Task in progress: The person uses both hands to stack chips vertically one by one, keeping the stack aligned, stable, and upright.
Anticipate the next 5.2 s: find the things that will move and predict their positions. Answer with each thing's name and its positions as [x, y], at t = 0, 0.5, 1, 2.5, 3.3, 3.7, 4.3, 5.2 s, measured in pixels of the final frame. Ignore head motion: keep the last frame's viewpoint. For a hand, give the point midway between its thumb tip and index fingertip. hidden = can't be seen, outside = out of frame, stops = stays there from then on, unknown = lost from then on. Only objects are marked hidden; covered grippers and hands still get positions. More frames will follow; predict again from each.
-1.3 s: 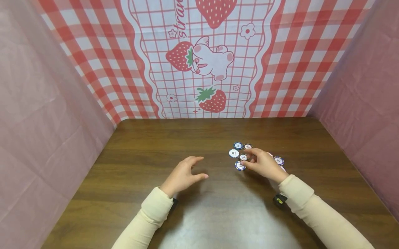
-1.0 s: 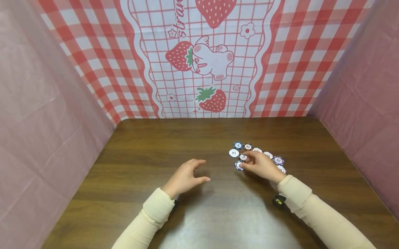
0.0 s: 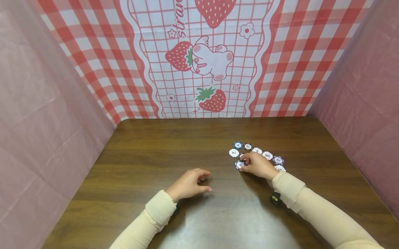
blue-rimmed poker chip: [240, 165] [240, 165] [239, 165] [226, 181] [220, 179] stops
left hand: [215, 181] [215, 182] [218, 183] [223, 181] stops
right hand: [243, 165] [242, 165] [243, 166] [229, 181] [224, 179] [223, 179] [223, 177] [244, 163]

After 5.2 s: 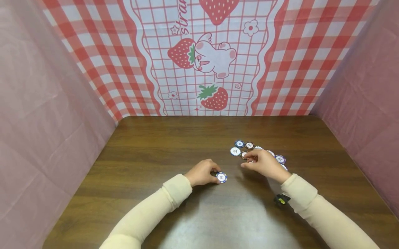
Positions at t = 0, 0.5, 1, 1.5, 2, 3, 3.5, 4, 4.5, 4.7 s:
red-rimmed poker chip: [252, 163] [252, 163] [252, 163] [252, 163] [252, 163] [251, 163] [246, 161] [235, 164] [226, 169] [223, 173]
right hand: [246, 162] [255, 157] [257, 157] [254, 161] [254, 163] [255, 163] [250, 162] [239, 165] [230, 171] [227, 174]

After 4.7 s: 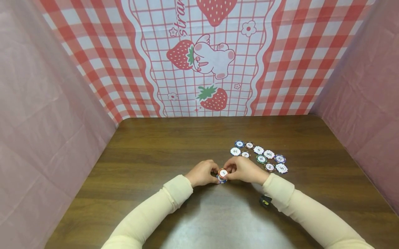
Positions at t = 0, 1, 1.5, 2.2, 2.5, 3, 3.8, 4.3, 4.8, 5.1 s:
right hand: [227, 174] [227, 177] [226, 178] [233, 164] [242, 157] [260, 155] [272, 162] [272, 165] stops

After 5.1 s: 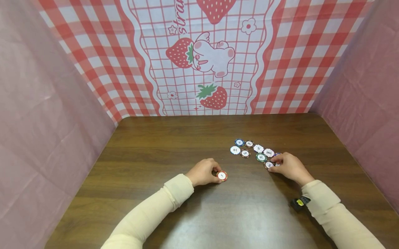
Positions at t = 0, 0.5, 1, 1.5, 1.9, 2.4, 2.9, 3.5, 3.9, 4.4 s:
brown-rimmed poker chip: [269, 165] [269, 165] [267, 163] [256, 160] [244, 160] [230, 164] [222, 170] [222, 173] stops
right hand: [272, 166] [272, 166] [270, 163] [260, 161] [248, 160] [234, 165] [227, 170] [226, 175] stops

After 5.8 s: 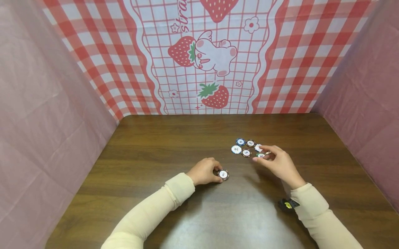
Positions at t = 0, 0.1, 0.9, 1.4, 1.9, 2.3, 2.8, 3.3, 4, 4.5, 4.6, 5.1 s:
white poker chip marked 5: [282, 166] [282, 166] [282, 166] [282, 166] [282, 166] [282, 166] [282, 166] [282, 165] [277, 161] [267, 157] [264, 156] [247, 155]
right hand: [259, 153] [264, 152] [285, 155] [287, 159] [285, 163] [285, 165] [285, 166] [284, 166] [279, 161] [271, 157] [268, 157] [250, 156]

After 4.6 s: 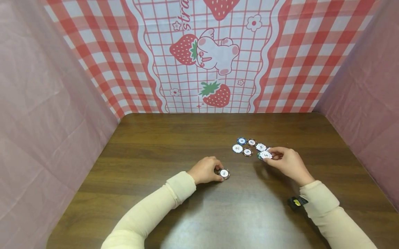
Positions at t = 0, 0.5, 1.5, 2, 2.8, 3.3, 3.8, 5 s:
white poker chip marked 5: [266, 156] [248, 154] [230, 161] [227, 166] [225, 172] stops
right hand: [269, 156] [252, 155] [233, 161] [230, 167] [229, 173] [229, 174] [228, 173] [256, 150]

